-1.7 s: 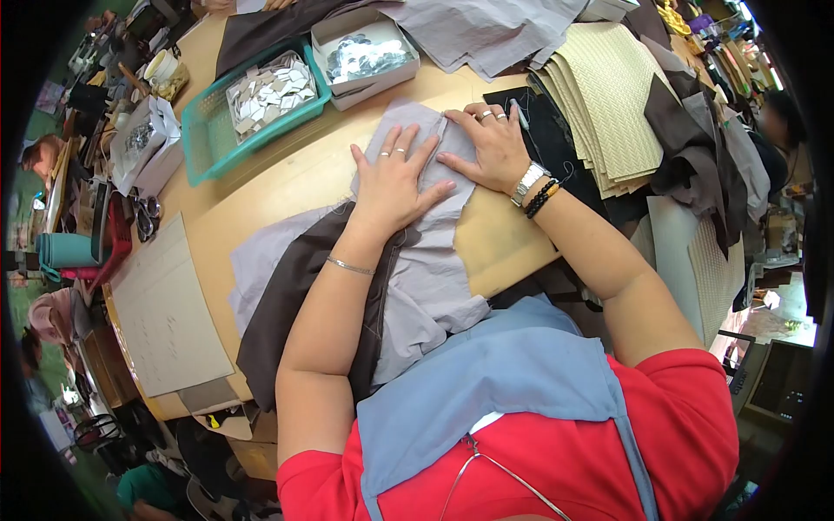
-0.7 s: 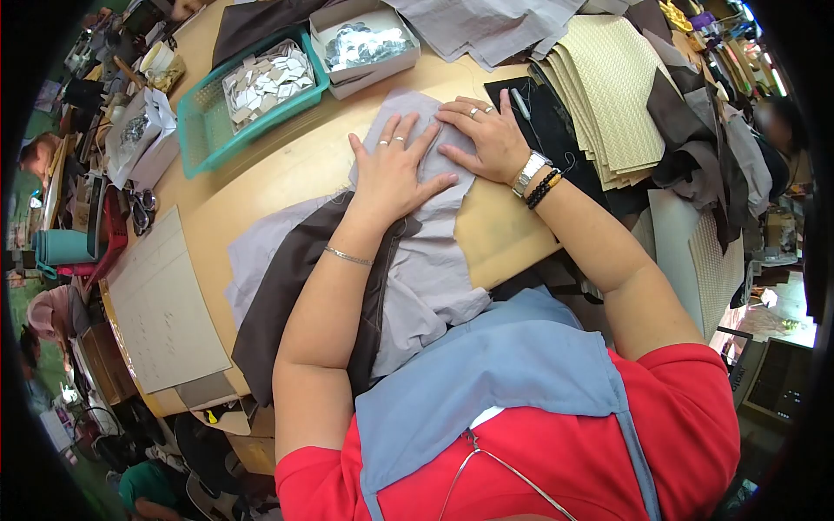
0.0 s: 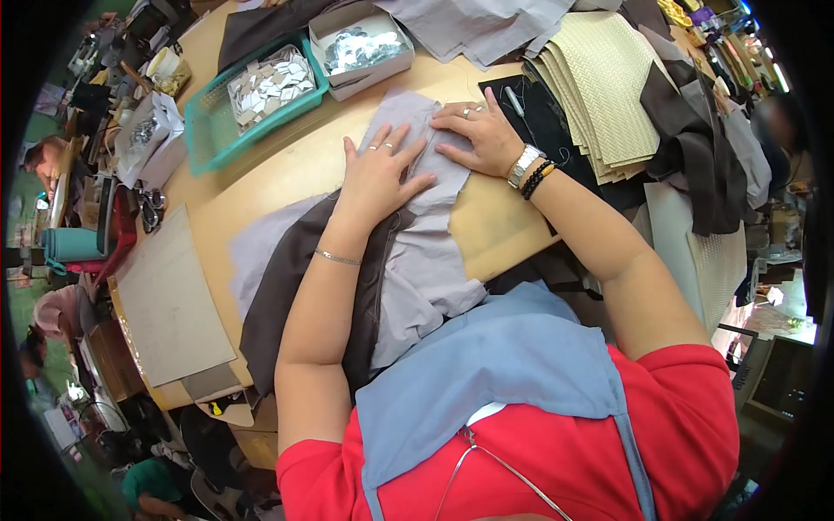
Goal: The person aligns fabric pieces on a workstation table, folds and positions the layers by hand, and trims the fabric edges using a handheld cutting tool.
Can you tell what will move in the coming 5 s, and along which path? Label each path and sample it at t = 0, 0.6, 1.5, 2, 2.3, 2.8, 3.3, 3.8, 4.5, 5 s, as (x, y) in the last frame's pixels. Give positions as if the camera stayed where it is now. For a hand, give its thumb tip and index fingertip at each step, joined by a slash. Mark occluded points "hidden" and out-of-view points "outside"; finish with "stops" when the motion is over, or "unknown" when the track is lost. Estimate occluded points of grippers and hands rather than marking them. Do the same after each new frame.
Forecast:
lavender and dark brown sewn fabric piece: (388, 245) (380, 267) (376, 280) (376, 279) (377, 277) (377, 273) (377, 276) (373, 281) (363, 274) (268, 253)
left hand: (433, 182)/(422, 141) (417, 212)/(404, 183) (403, 233)/(393, 217) (399, 237)/(391, 221) (399, 238)/(390, 223) (399, 237)/(392, 223) (399, 236)/(391, 224) (399, 239)/(390, 232) (384, 248)/(352, 229) (93, 303)/(94, 255)
right hand: (442, 150)/(435, 124) (439, 155)/(422, 141) (440, 181)/(407, 173) (437, 208)/(398, 199) (442, 200)/(406, 186) (452, 124)/(437, 101) (432, 200)/(415, 165) (419, 255)/(393, 214) (448, 151)/(437, 113) (453, 199)/(432, 204)

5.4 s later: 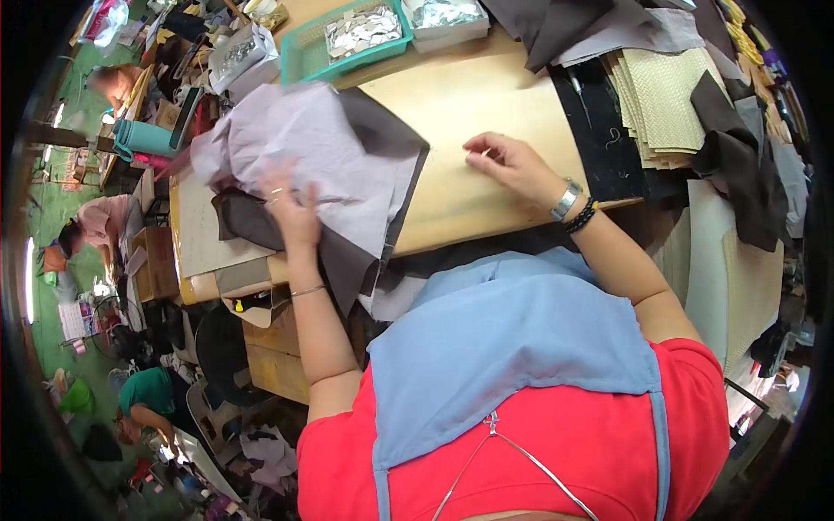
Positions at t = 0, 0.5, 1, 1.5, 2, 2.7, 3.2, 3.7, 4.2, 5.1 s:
lavender and dark brown sewn fabric piece: (326, 182) (348, 168) (367, 157) (357, 163) (356, 173) (353, 180) (301, 221) (280, 357) (410, 197) (457, 192)
left hand: (313, 178)/(291, 158) (308, 148)/(322, 132) (375, 143)/(359, 113) (422, 156)/(444, 141) (437, 198)/(451, 187) (321, 165)/(294, 155) (218, 249)/(210, 249) (153, 413)/(139, 406) (362, 101)/(368, 109) (440, 94)/(445, 89)
right hand: (470, 160)/(469, 153) (448, 229)/(452, 193) (503, 169)/(500, 158) (487, 162)/(476, 158) (471, 192)/(461, 190) (432, 263)/(393, 196) (354, 230)/(292, 211) (213, 433)/(180, 412) (470, 115)/(457, 103) (526, 163)/(542, 172)

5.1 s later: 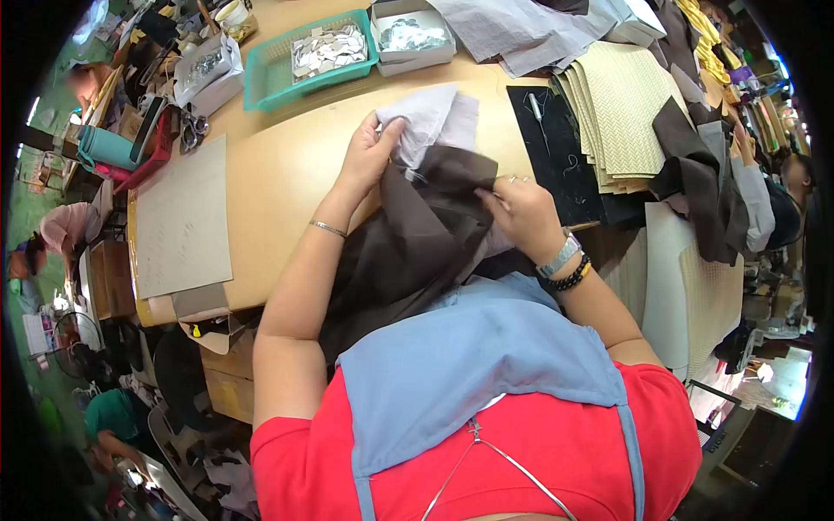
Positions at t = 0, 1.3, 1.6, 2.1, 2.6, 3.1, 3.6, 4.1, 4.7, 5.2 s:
lavender and dark brown sewn fabric piece: (414, 221) (426, 222) (424, 223) (428, 212) (423, 219) (427, 218) (426, 218) (425, 218) hidden hidden
gray-handled pointed cutting tool: (536, 108) (536, 108) (536, 108) (540, 108) (480, 131) (470, 149) (469, 149) (473, 154) (467, 157) (495, 134)
left hand: (402, 121)/(407, 115) (442, 171)/(430, 134) (438, 188)/(417, 140) (437, 179)/(411, 133) stops
right hand: (485, 193)/(500, 202) (459, 152)/(478, 113) (451, 196)/(447, 154) (532, 129)/(543, 120) (458, 133)/(457, 127) (451, 159)/(448, 154) (449, 158)/(449, 154) (451, 161)/(455, 157) (447, 160)/(451, 155) (470, 137)/(472, 131)

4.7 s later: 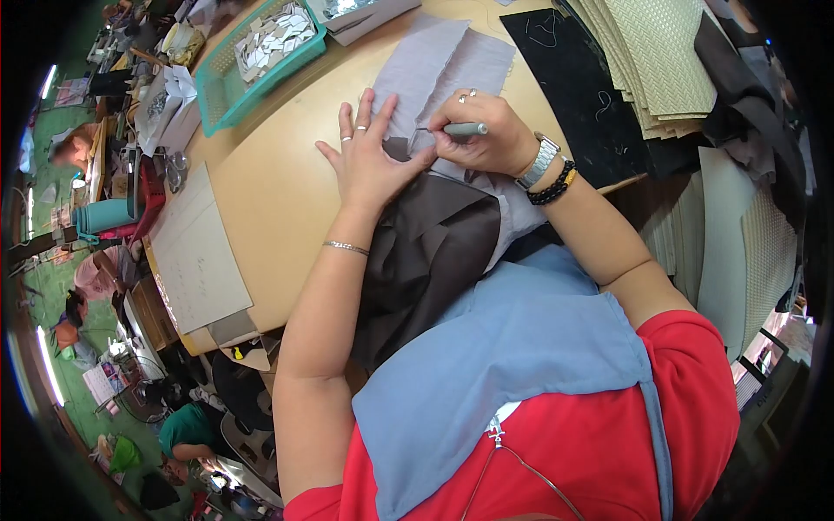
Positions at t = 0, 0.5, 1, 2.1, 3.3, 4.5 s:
gray-handled pointed cutting tool: (459, 129) (491, 88) (463, 119) (475, 101) (466, 102) (533, 17)
right hand: (438, 134)/(440, 127) (461, 97)/(462, 89) (441, 127)/(441, 121) (449, 107)/(448, 99) (447, 108)/(446, 101) (503, 17)/(504, 15)

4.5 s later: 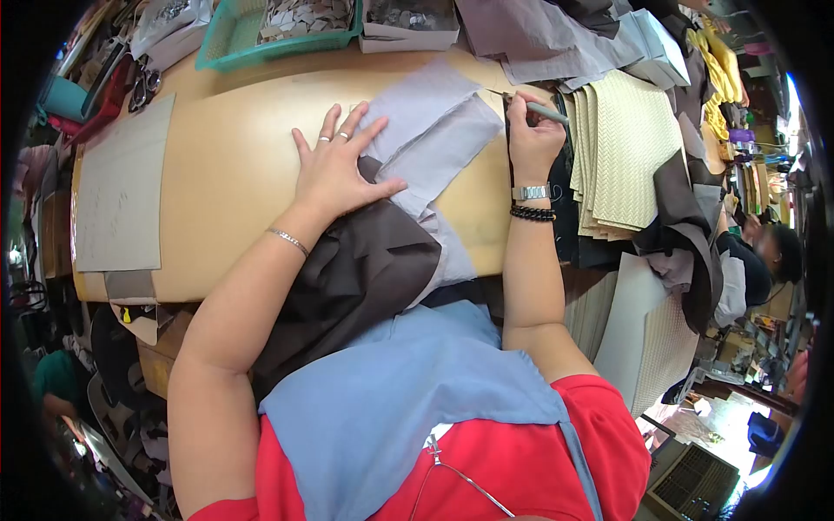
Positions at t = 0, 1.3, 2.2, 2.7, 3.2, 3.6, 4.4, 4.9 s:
gray-handled pointed cutting tool: (537, 108) (516, 106) (537, 132) stops
right hand: (513, 97)/(514, 95) (495, 97)/(495, 92) (461, 153)/(467, 130) (457, 125)/(464, 120) (453, 130)/(443, 113) (454, 130)/(438, 114) (455, 126)/(449, 109) (455, 123)/(457, 94)

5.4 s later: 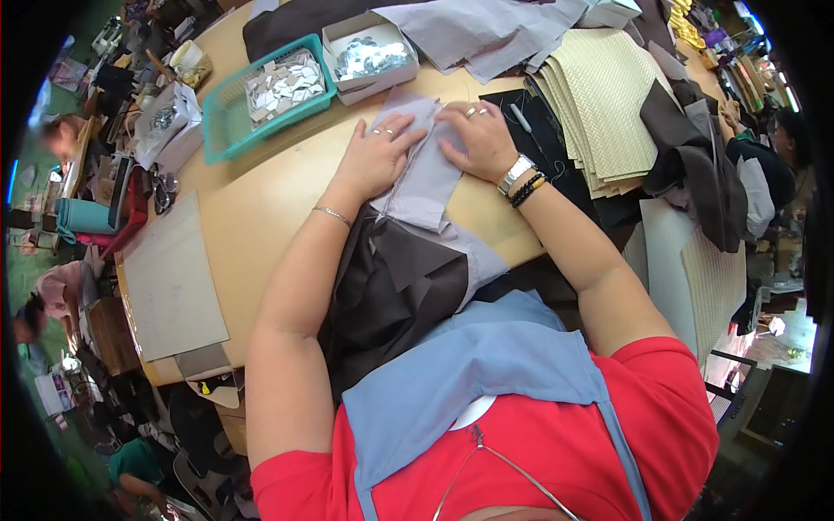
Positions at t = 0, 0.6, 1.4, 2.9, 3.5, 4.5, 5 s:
left hand: (397, 155)/(421, 130) (390, 178)/(405, 168) (390, 223)/(388, 207) (390, 226)/(388, 219) stops
right hand: (442, 143)/(438, 114) (438, 152)/(420, 142) (432, 188)/(406, 175) (434, 175)/(425, 144) (439, 131)/(445, 101) (416, 144)/(428, 100) (417, 164)/(419, 122)

